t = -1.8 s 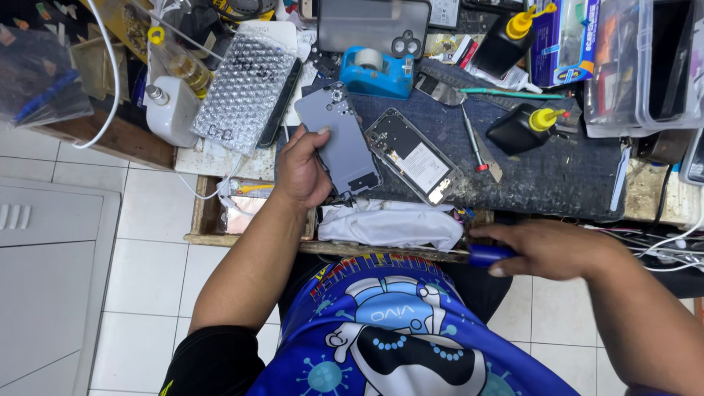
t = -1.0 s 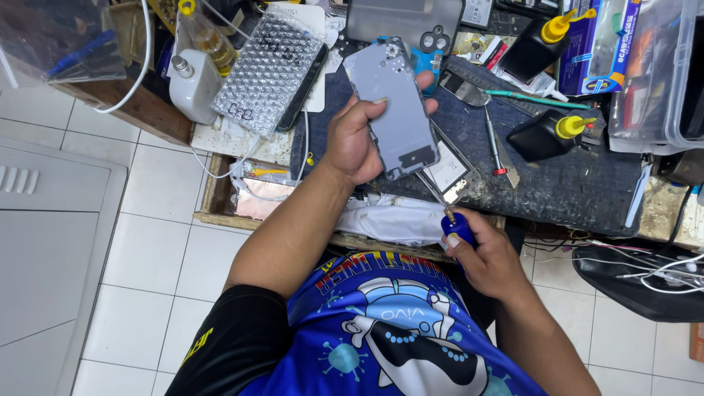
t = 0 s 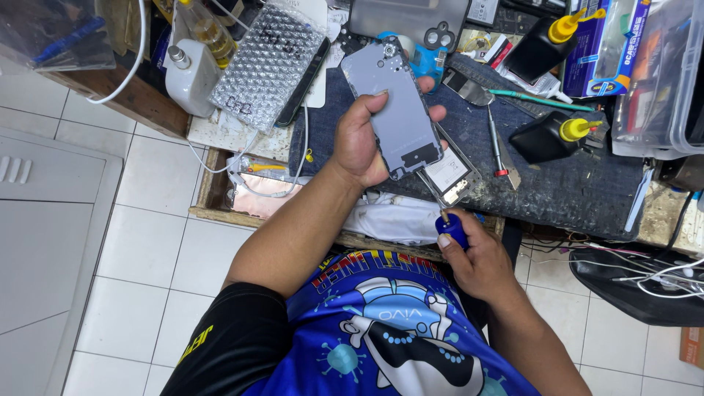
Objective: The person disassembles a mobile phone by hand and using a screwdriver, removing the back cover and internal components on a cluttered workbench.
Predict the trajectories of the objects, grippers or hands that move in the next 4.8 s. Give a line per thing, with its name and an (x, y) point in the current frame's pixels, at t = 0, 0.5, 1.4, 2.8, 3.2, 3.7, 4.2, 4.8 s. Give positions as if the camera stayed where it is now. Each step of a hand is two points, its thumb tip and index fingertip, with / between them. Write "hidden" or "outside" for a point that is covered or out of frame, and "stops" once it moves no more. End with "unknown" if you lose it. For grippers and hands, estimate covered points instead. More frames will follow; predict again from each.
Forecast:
blue-handled screwdriver-like tool: (450, 228) (438, 227) (426, 220) (431, 214) (433, 215) (438, 213) (431, 212) (425, 214)
left hand: (381, 93)/(418, 75) (373, 82)/(425, 72) (329, 105)/(386, 52) (344, 98)/(405, 54) (387, 90)/(417, 53) (376, 87)/(413, 52) (376, 87)/(413, 53) (369, 87)/(406, 46)
right hand: (442, 236)/(444, 213) (431, 238)/(430, 215) (418, 229)/(420, 206) (421, 222)/(426, 197) (422, 223)/(431, 197) (425, 221)/(437, 192) (420, 221)/(429, 195) (416, 222)/(420, 199)

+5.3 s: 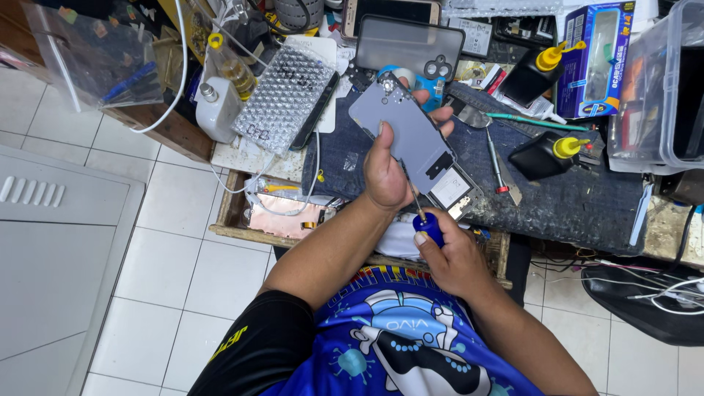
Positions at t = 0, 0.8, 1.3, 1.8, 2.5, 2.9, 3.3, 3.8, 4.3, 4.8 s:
grey phone back cover: (403, 132) (430, 132) (451, 138) (446, 129) (456, 124) (443, 115) stops
blue-handled screwdriver-like tool: (427, 227) (446, 229) (460, 219) (466, 220) (455, 219) (454, 222) (460, 225) (459, 217) (456, 211) (451, 212)
left hand: (381, 123)/(404, 81) (405, 129)/(396, 112) (407, 139)/(427, 126) (402, 137)/(433, 123) (402, 135)/(445, 124) (391, 130)/(433, 117) (392, 128)/(434, 114) stops
right hand: (418, 235)/(420, 215) (438, 238)/(440, 213) (450, 226)/(458, 205) (455, 225)/(466, 203) (444, 226)/(454, 200) (442, 228)/(454, 201) (448, 231)/(460, 203) (446, 223)/(460, 193) (444, 218)/(458, 190) (439, 219)/(451, 193)

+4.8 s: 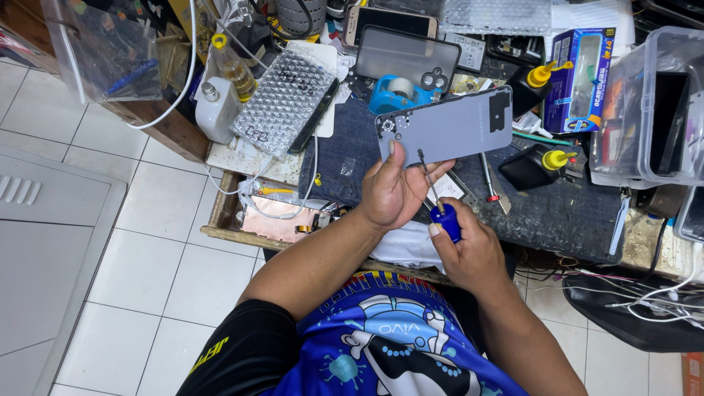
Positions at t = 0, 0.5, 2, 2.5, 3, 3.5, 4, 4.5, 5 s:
grey phone back cover: (444, 126) (453, 135) (427, 153) (412, 149) (402, 154) (406, 156) (406, 163) (407, 161) (398, 169)
blue-handled screwdriver-like tool: (444, 219) (442, 221) (440, 230) (443, 225) (474, 221) (468, 223) (458, 226) (452, 228) (472, 220)
left hand: (394, 140)/(434, 127) (397, 142)/(441, 132) (401, 167)/(420, 146) (405, 147)/(410, 121) (405, 172)/(420, 153) (406, 160)/(422, 150) (410, 165)/(425, 158) (410, 163)/(425, 159) (404, 170)/(417, 161)
right hand: (433, 226)/(444, 200) (430, 227)/(440, 202) (434, 244)/(436, 217) (437, 239)/(432, 212) (464, 237)/(471, 199) (457, 239)/(464, 203) (450, 241)/(455, 205) (444, 244)/(449, 207) (460, 233)/(471, 199)

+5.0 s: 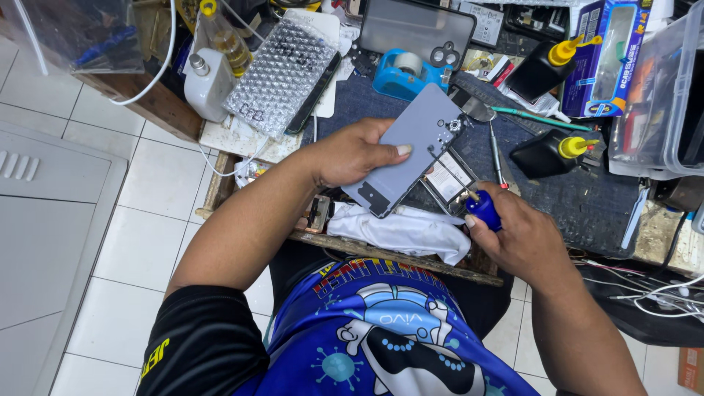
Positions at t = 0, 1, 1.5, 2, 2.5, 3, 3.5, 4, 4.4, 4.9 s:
grey phone back cover: (405, 151) (406, 147) (407, 145) (398, 135) (399, 136) (402, 140) (402, 138) (404, 148) (408, 153) (414, 155)
blue-handled screwdriver-like tool: (481, 207) (463, 220) (458, 224) (464, 226) (468, 224) (462, 225) (462, 215) (470, 208) (470, 213) (464, 214)
left hand: (411, 153)/(425, 143) (409, 151)/(424, 141) (410, 148)/(426, 140) (404, 140)/(419, 133) (403, 143)/(417, 134) (407, 146)/(421, 139) (407, 143)/(424, 132) (405, 155)/(420, 142) (404, 161)/(419, 143) (402, 178)/(433, 150)
right hand: (467, 221)/(481, 185) (454, 233)/(464, 197) (449, 238)/(457, 203) (456, 238)/(465, 202) (457, 237)/(468, 201) (452, 236)/(464, 200) (451, 227)/(464, 192) (456, 221)/(467, 190) (456, 223)/(469, 191) (450, 223)/(463, 192)

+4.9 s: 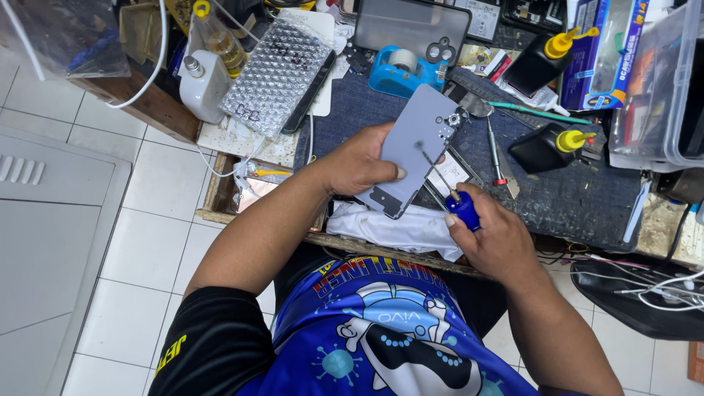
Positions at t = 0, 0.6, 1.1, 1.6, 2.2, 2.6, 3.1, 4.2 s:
grey phone back cover: (409, 152) (410, 161) (396, 165) (394, 171) (385, 153) (389, 128) (392, 124) (405, 119)
blue-handled screwdriver-like tool: (462, 209) (472, 201) (474, 199) (483, 195) (476, 200) (455, 215) (449, 215) (451, 220)
left hand: (398, 175)/(429, 146) (398, 182)/(429, 147) (382, 187)/(413, 156) (379, 192)/(409, 162) (374, 177)/(401, 138) (384, 151)/(402, 122) (390, 135)/(406, 117) (403, 125)/(419, 112)
right hand: (449, 219)/(461, 187) (458, 212)/(472, 181) (461, 210)/(471, 179) (468, 204)/(483, 174) (462, 210)/(473, 178) (444, 227)/(453, 191) (440, 228)/(448, 192) (439, 234)/(448, 198)

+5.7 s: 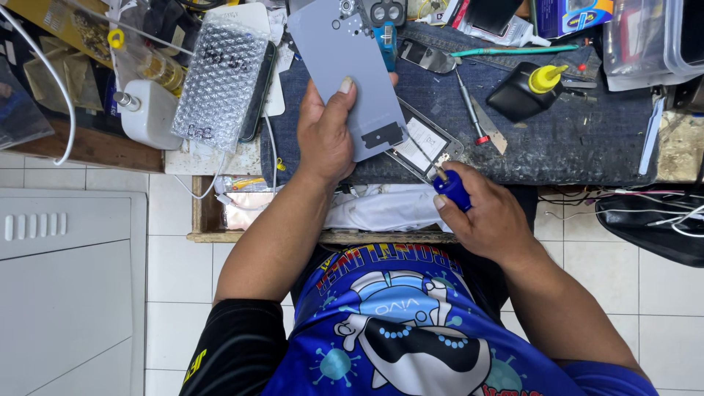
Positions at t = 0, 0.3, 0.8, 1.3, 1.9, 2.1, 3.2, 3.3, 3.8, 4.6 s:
grey phone back cover: (349, 75) (346, 78) (349, 81) (373, 102) (376, 128) (378, 132) (382, 138) (386, 135) (399, 159) (394, 162)
blue-handled screwdriver-like tool: (450, 187) (454, 185) (444, 188) (473, 161) (463, 154) (474, 149) (471, 154) (467, 153) (451, 158) (454, 161)
left hand: (348, 82)/(354, 62) (348, 84)/(352, 62) (349, 87)/(351, 64) (376, 108)/(382, 81) (382, 126)/(386, 87) (384, 129)/(390, 91) (385, 139)/(390, 93) (389, 136)/(391, 93) (401, 141)/(407, 120) (395, 133)/(403, 102)
right hand: (438, 199)/(448, 165) (440, 194)/(450, 162) (432, 198)/(440, 167) (463, 177)/(470, 136) (454, 170)/(466, 128) (460, 164)/(474, 122) (458, 166)/(470, 129) (454, 164)/(464, 132) (438, 168)/(450, 133) (440, 171)/(455, 134)

